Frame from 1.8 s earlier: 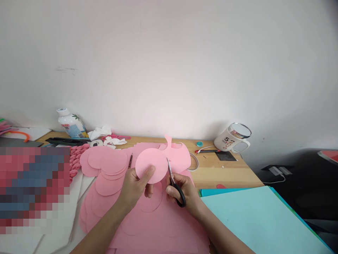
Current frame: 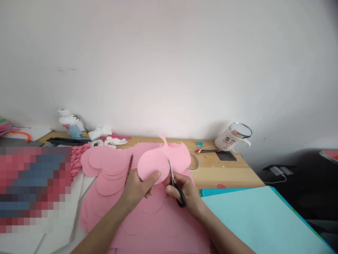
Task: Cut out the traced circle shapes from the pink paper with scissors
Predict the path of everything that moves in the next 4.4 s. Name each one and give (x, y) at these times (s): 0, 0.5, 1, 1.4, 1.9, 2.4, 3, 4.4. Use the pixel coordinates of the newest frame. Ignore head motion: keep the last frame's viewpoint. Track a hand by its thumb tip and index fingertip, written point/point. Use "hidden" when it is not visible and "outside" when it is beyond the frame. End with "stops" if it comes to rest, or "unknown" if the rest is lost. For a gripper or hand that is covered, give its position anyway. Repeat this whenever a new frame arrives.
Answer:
black-handled scissors: (174, 183) (174, 183) (175, 182) (180, 179) (188, 172) (183, 175) (177, 178) (170, 177)
pink paper circle: (153, 167) (153, 165) (152, 164) (154, 166) (164, 167) (158, 163) (152, 167) (152, 166)
pink paper sheet with cut-out holes: (177, 155) (177, 155) (166, 147) stops
left hand: (161, 174)/(150, 191) (160, 172)/(148, 191) (160, 171)/(154, 184) (161, 170)/(162, 188) (161, 170)/(154, 182) (163, 173)/(160, 185) (161, 171)/(162, 178) (159, 172)/(157, 188)
right hand: (164, 187)/(171, 191) (164, 187)/(171, 192) (164, 184)/(171, 189) (168, 181)/(171, 176) (176, 172)/(180, 173) (171, 177)/(174, 174) (167, 182)/(168, 181) (164, 182)/(166, 184)

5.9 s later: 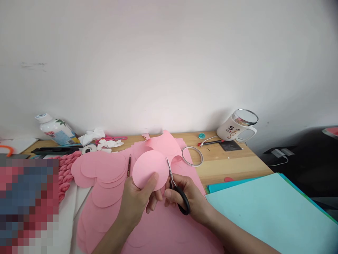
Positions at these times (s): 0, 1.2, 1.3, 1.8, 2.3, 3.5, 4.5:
black-handled scissors: (173, 186) (186, 176) (184, 177) (173, 185) (173, 185) (184, 174) (182, 175)
pink paper circle: (151, 171) (155, 174) (155, 174) (151, 173) (150, 175) (119, 164) (114, 167)
pink paper sheet with cut-out holes: (165, 147) (165, 147) (165, 147) (165, 147) (165, 147) (165, 147) (158, 156)
left hand: (160, 176)/(158, 199) (166, 182)/(163, 193) (164, 180)/(165, 187) (160, 180)/(154, 195) (161, 177)/(151, 195) (134, 161)/(136, 172) (151, 168)/(148, 154)
right hand: (165, 191)/(170, 197) (171, 175)/(176, 176) (169, 177)/(175, 178) (164, 195)/(171, 193) (164, 199)/(176, 194) (172, 173)/(175, 178) (169, 175)/(172, 175)

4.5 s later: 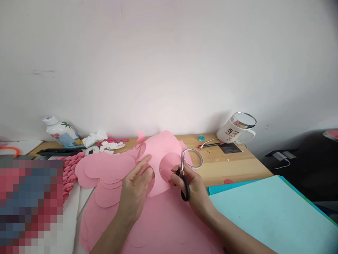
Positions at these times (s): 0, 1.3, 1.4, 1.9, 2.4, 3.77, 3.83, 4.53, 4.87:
black-handled scissors: (182, 176) (197, 166) (199, 167) (176, 186) (174, 189) (178, 187) stops
pink paper sheet with cut-out holes: (158, 157) (164, 161) (165, 157) (141, 161) (143, 164) (147, 168) stops
left hand: (152, 168)/(149, 156) (147, 172)/(146, 162) (155, 178)/(158, 174) (156, 172)/(155, 175) (162, 176)/(161, 190) (161, 182)/(155, 183) (162, 182)/(156, 183) (163, 180)/(157, 172) (165, 183)/(161, 188)
right hand: (170, 176)/(172, 176) (183, 164)/(187, 162) (185, 164)/(190, 162) (163, 202)/(168, 190) (169, 208)/(169, 196) (168, 200)/(171, 188) (167, 198)/(171, 188) (168, 196)/(172, 189) (167, 199)/(171, 190)

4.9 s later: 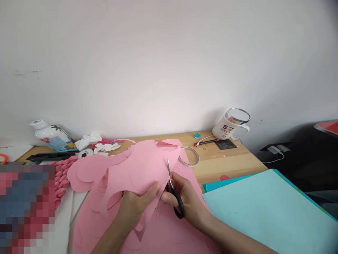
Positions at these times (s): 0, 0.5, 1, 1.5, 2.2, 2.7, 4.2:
left hand: (160, 184)/(156, 189) (157, 179)/(155, 181) (156, 179)/(153, 173) (157, 181)/(153, 169) (154, 178)/(156, 173) (155, 182)/(157, 171) (150, 181)/(156, 177)
right hand: (160, 201)/(166, 191) (160, 198)/(166, 190) (160, 201)/(170, 190) (159, 199)/(165, 191) (157, 194)/(164, 190) (160, 200)/(169, 189) (158, 193)/(166, 191)

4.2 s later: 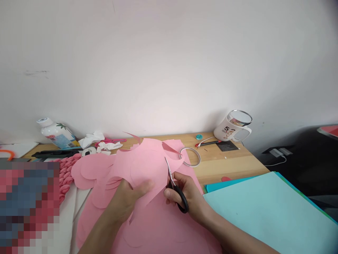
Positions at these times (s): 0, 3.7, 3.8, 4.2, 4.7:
right hand: (161, 191)/(168, 190) (165, 190)/(171, 188) (164, 189)/(170, 186) (163, 188)/(167, 186) (163, 184)/(168, 189)

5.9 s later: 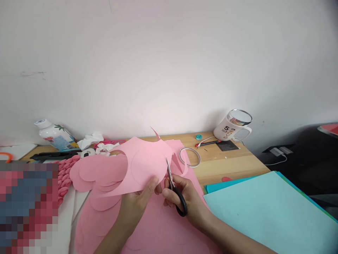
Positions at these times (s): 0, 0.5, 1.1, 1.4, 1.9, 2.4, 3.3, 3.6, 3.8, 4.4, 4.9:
left hand: (157, 178)/(156, 192) (160, 181)/(153, 200) (156, 179)/(151, 197) (156, 179)/(151, 197) (157, 180)/(151, 195) (158, 179)/(158, 197) (159, 181)/(151, 200) (158, 180)/(150, 198) stops
right hand: (162, 190)/(169, 196) (162, 189)/(165, 189) (160, 190)/(170, 191) (160, 190)/(172, 193) (161, 188)/(171, 195) (161, 193)/(170, 197) (161, 189)/(168, 193) (160, 190)/(170, 194) (161, 189)/(172, 194) (162, 188)/(172, 195) (159, 193)/(168, 195)

